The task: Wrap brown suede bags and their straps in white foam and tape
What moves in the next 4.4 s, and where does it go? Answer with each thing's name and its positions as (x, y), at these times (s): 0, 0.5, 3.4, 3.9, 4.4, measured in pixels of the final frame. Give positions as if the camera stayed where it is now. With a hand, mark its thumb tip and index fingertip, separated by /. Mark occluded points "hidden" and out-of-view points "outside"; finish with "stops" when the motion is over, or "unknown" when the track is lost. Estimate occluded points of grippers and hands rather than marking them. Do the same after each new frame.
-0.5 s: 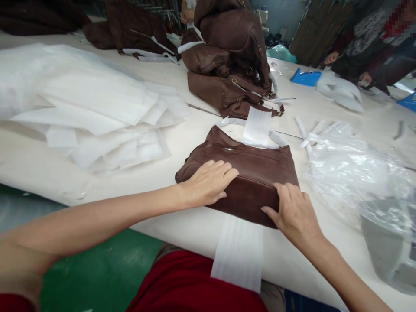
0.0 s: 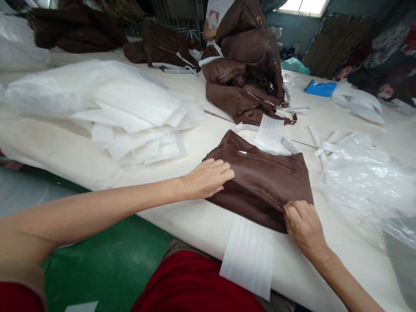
brown suede bag: (257, 180) (261, 182) (204, 158) stops
wide white foam sheet: hidden hidden (128, 106) (121, 110) (228, 122)
left hand: (222, 186)/(225, 182) (201, 181)/(205, 189) unknown
right hand: (287, 208)/(281, 211) (290, 220)/(274, 210) (161, 113)/(162, 105) (152, 105)/(152, 109) (248, 142)/(249, 145)

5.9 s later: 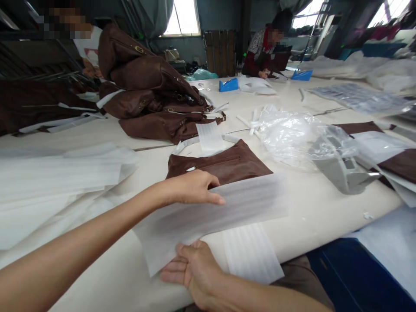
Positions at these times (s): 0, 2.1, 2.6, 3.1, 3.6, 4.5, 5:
brown suede bag: (220, 172) (214, 190) (214, 190) (218, 177) (216, 180) (213, 187) (213, 187)
wide white foam sheet: (208, 217) (285, 201) (285, 201) (237, 202) (236, 208) (246, 215) (246, 215)
white foam tube: hidden (251, 114) (243, 155) (230, 230) hidden hidden hidden
right hand: (176, 243)/(182, 246) (241, 135)/(242, 132) unknown

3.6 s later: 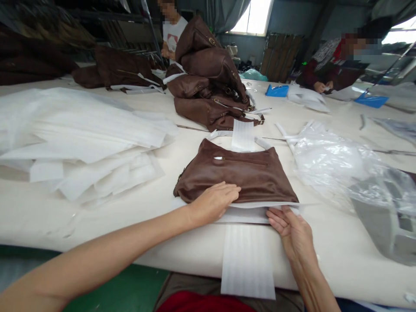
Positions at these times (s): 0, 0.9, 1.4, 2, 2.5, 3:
long white foam strip: (243, 136) (243, 136) (243, 136) (241, 131) (243, 170) (243, 174)
wide white foam sheet: (247, 209) (260, 219) stops
left hand: (226, 201)/(238, 200) (236, 207)/(246, 199) (236, 212)/(247, 201) (235, 206)/(246, 201) (236, 213)/(244, 201) (229, 198)/(235, 190)
right hand: (278, 207)/(280, 209) (254, 229)/(243, 206) (259, 152)/(256, 151) (240, 132)/(243, 131) (248, 179)/(237, 173) (247, 199)/(235, 192)

